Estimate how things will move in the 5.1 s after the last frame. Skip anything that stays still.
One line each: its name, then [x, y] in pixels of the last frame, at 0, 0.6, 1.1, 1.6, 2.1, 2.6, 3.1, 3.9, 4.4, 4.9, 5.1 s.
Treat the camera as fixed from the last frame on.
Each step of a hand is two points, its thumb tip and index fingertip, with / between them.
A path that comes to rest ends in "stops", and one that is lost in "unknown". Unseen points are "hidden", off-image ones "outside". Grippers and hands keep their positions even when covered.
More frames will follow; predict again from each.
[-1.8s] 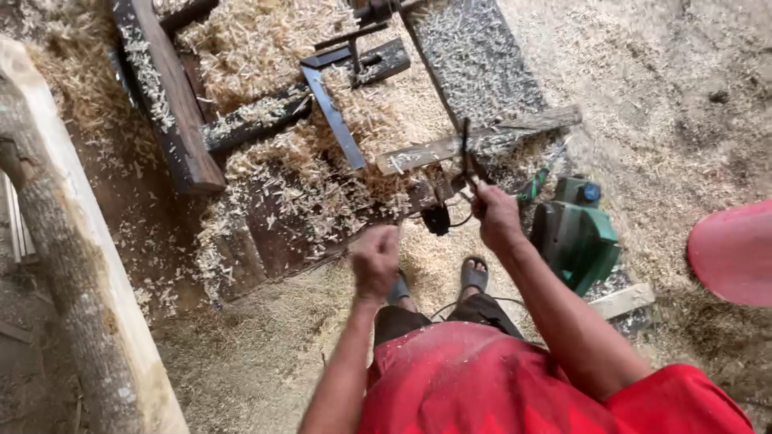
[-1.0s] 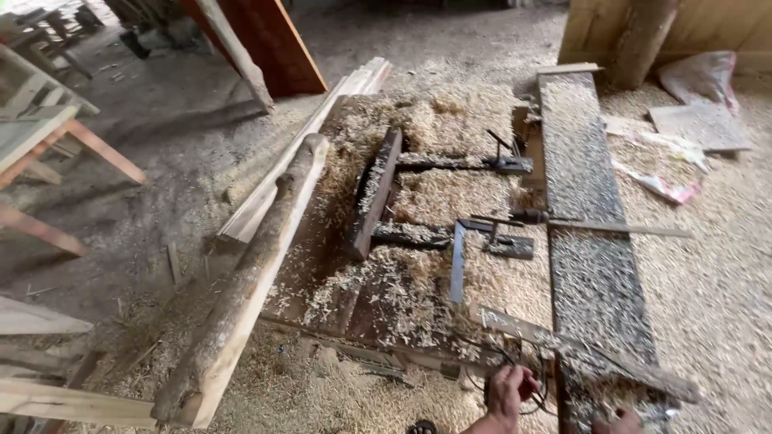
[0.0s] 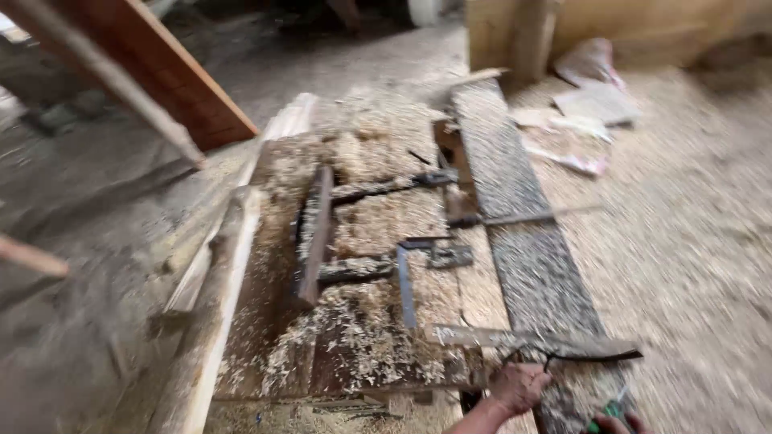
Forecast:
black electrical cable: [546, 362] [516, 350] [490, 342] [499, 358] [499, 353] [488, 348] [486, 347] [491, 349] [493, 369] [504, 347] [499, 352]
green-handled screwdriver: hidden outside [542, 376] [532, 370] [539, 377] [523, 365] [495, 353] [491, 355] [517, 340] [556, 367] [531, 357]
left hand: [549, 374]/[539, 380] [529, 369]/[537, 374] [495, 350]/[504, 348] [500, 371]/[516, 357] [489, 351]/[515, 353] [480, 343]/[497, 345] [493, 341]/[503, 340] [496, 343]/[507, 344] [496, 365]/[508, 369] [513, 347]/[523, 350] [516, 350]/[524, 346]

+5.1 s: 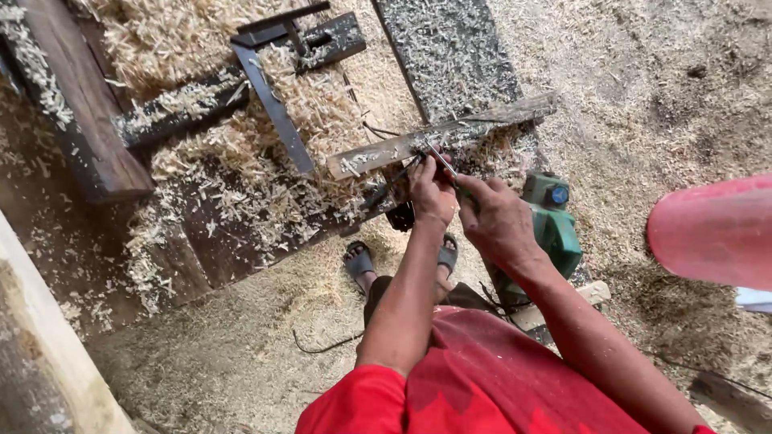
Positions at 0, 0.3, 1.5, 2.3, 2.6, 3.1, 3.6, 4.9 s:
black electrical cable: [410, 165] [403, 162] [404, 147] [416, 153] [414, 155] [411, 152] [415, 157] [406, 142]
green-handled screwdriver: [455, 176] [442, 177] [441, 173] [478, 166] [458, 168] [450, 172] [442, 152] [413, 113]
left hand: [427, 158]/[436, 151] [427, 153]/[437, 149] [413, 143]/[425, 157] [416, 158]/[430, 162] [412, 159]/[426, 161] [411, 157]/[426, 161] [416, 159]/[426, 161] [405, 155]/[423, 164]
right hand: [465, 202]/[460, 182] [457, 205]/[444, 183] [453, 174]/[443, 168] [486, 179]/[480, 155] [463, 174]/[460, 160] [465, 170]/[452, 166] [451, 159]/[450, 150] [424, 75]/[429, 90]

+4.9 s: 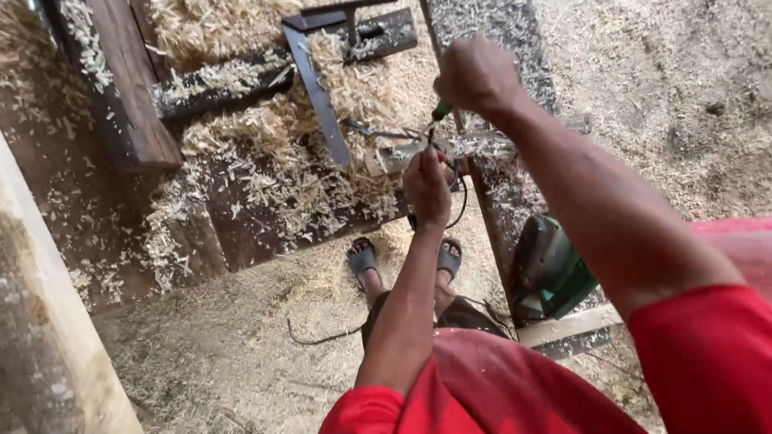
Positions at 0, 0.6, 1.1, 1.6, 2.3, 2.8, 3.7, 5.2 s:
black electrical cable: [429, 141] [449, 150] [493, 186] [481, 196] [475, 204] [475, 194] [458, 196] [474, 199]
green-handled screwdriver: [440, 112] [504, 129] [549, 228] [557, 245] [551, 224] [546, 214] [522, 205] [538, 216]
left hand: [428, 155]/[443, 166] [448, 159]/[457, 165] [511, 203]/[511, 200] [498, 208]/[492, 218] [488, 211]/[479, 222] [483, 202]/[482, 215] [473, 215]/[470, 216] [486, 208]/[484, 215]
right hand: [458, 75]/[461, 91] [506, 134]/[527, 145] [570, 239]/[553, 255] [552, 260]/[561, 244] [554, 229]/[554, 220] [546, 219]/[543, 213] [533, 208]/[532, 204] [539, 230]/[537, 226]

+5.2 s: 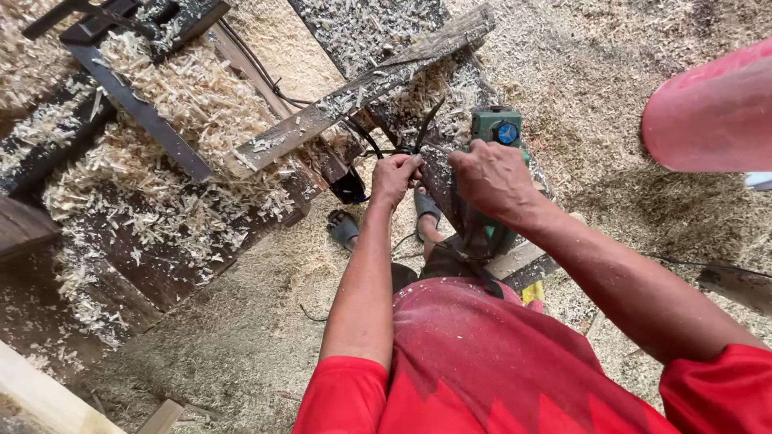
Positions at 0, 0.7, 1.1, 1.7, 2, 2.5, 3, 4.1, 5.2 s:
black electrical cable: [404, 152] [392, 151] [395, 154] [394, 152] [393, 150] [395, 148] [389, 141] stops
green-handled screwdriver: [456, 156] [477, 88] [458, 147] [436, 167] [449, 154] [472, 132] [455, 155] [442, 143] [438, 146]
left hand: [419, 157]/[422, 165] [408, 155]/[415, 165] [409, 155]/[415, 167] [410, 156]/[416, 167] [407, 154]/[411, 163] [405, 160]/[411, 167] [398, 149]/[407, 161] stops
right hand: [460, 171]/[458, 166] [485, 98]/[485, 94] [462, 156]/[455, 151] [439, 184]/[440, 177] [425, 159]/[431, 153] [465, 142]/[475, 131] [454, 164]/[453, 152] [443, 141]/[440, 140] [438, 145]/[436, 142]

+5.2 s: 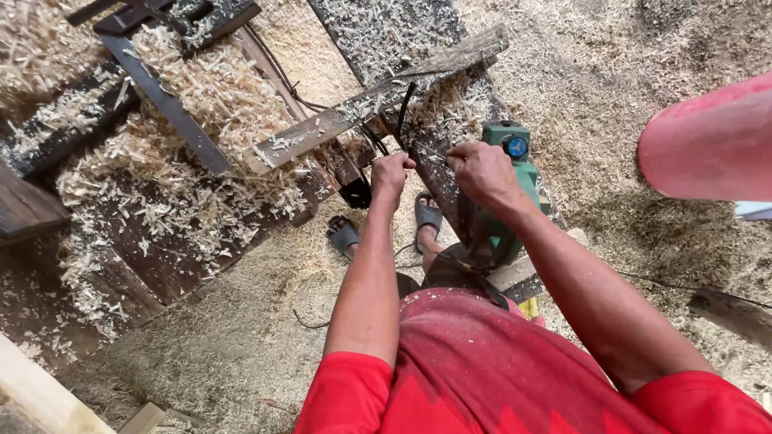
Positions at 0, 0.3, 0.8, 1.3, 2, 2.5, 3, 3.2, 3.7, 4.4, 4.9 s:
green-handled screwdriver: [450, 158] [451, 155] [451, 157] [451, 175] [449, 158] [444, 172] [482, 158] [455, 168] [442, 168] [445, 168] [461, 169]
right hand: [451, 156]/[448, 154] [452, 154]/[448, 151] [454, 156]/[451, 152] [457, 171]/[456, 168] [448, 170]/[448, 153] [452, 189]/[443, 173] [483, 173]/[478, 161] [458, 175]/[452, 162] [442, 181]/[438, 169] [452, 181]/[443, 169] [457, 170]/[455, 166]

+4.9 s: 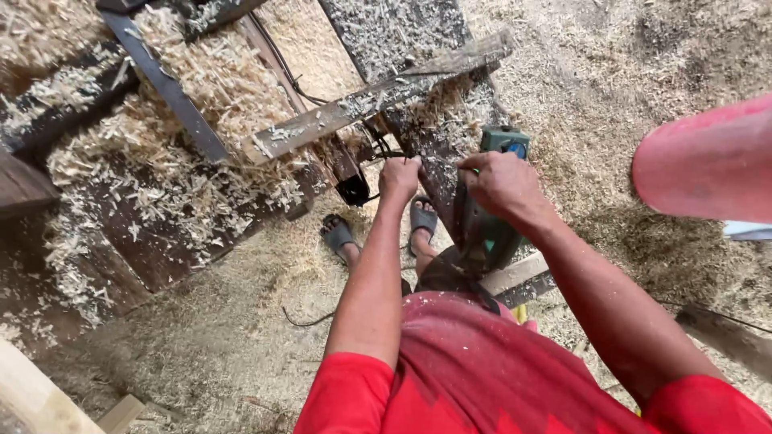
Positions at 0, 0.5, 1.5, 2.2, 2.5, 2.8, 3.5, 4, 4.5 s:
black electrical cable: [397, 153] [394, 153] [398, 152] [399, 152] [396, 152] [396, 154] [394, 153] [393, 154] [394, 169]
green-handled screwdriver: [464, 168] [453, 159] [448, 149] [449, 148] [457, 149] [466, 155] [444, 172] [434, 171] [448, 179]
right hand: [461, 169]/[458, 165] [452, 161]/[449, 159] [453, 151]/[445, 154] [452, 156]/[444, 152] [466, 156]/[457, 156] [467, 157]/[463, 155] [446, 178]/[442, 164] [432, 174]/[429, 161] [451, 183]/[448, 173]

